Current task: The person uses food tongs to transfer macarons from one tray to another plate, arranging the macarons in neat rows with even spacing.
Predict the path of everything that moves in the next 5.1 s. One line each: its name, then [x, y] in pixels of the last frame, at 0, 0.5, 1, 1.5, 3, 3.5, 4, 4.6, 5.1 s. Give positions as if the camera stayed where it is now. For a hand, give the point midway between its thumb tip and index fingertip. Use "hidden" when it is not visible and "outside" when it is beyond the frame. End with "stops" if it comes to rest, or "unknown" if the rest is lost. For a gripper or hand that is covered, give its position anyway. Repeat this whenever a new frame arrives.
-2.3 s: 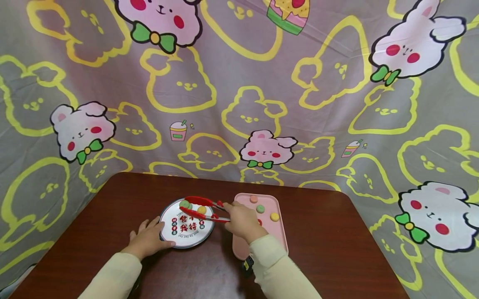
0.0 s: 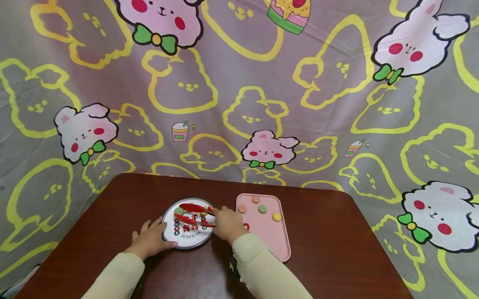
red food tongs: [207, 218] [205, 218] [203, 219] [203, 219] [212, 218] [219, 219] [228, 218] [247, 220] [260, 222]
right hand: [215, 220] [211, 222] [209, 222] [209, 223] [221, 220] [229, 221] [239, 222] [256, 224] [267, 227]

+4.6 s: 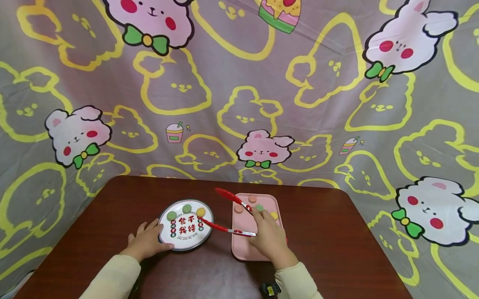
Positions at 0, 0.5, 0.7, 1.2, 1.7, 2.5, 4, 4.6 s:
red food tongs: [243, 220] [256, 221] [260, 223] [270, 226] [279, 227] [294, 229] [303, 227] [304, 224]
right hand: [252, 224] [263, 227] [267, 228] [276, 229] [285, 232] [301, 233] [311, 232] [311, 230]

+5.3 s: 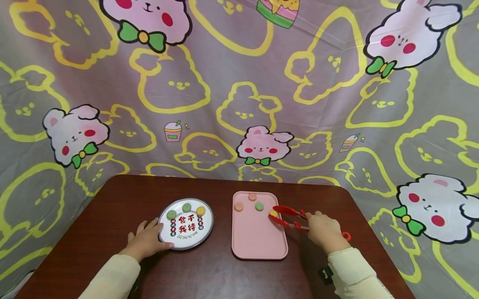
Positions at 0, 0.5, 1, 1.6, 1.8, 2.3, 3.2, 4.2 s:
red food tongs: [302, 220] [302, 221] [303, 220] [300, 222] [299, 222] [295, 221] [286, 220] [272, 219]
yellow macaron: [273, 213] [273, 212] [273, 211] [269, 210] [267, 210] [262, 209] [253, 209] [238, 207]
right hand: [309, 226] [310, 226] [310, 226] [307, 227] [305, 228] [301, 226] [293, 225] [278, 222]

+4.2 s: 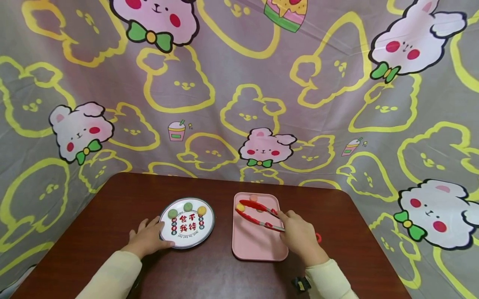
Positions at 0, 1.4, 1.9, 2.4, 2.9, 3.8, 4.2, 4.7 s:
red food tongs: [274, 220] [252, 218] [246, 219] [240, 219] [232, 219] [224, 221] [222, 221] [219, 221]
yellow macaron: [240, 208] [218, 207] [212, 209] [206, 209] [199, 212] [192, 215] [190, 215] [188, 215]
right hand: [280, 223] [258, 221] [251, 223] [245, 221] [239, 223] [231, 225] [228, 225] [225, 225]

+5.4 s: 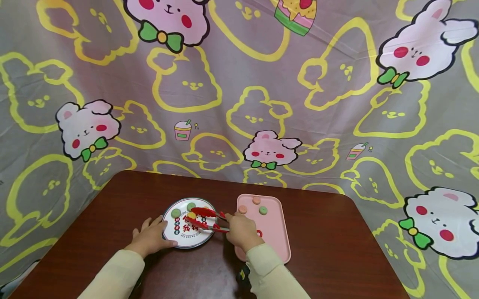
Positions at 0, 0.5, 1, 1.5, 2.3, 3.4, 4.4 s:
red food tongs: [222, 221] [221, 221] [221, 221] [220, 222] [224, 220] [237, 223] [259, 220]
right hand: [227, 226] [226, 226] [225, 226] [225, 227] [231, 223] [245, 228] [261, 226]

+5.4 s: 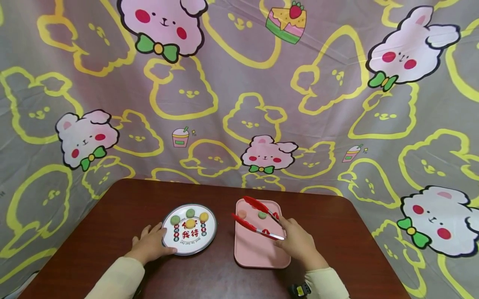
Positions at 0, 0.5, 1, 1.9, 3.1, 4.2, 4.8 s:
red food tongs: [272, 224] [278, 225] [281, 225] [287, 226] [292, 227] stops
right hand: [276, 230] [282, 231] [286, 231] [292, 232] stops

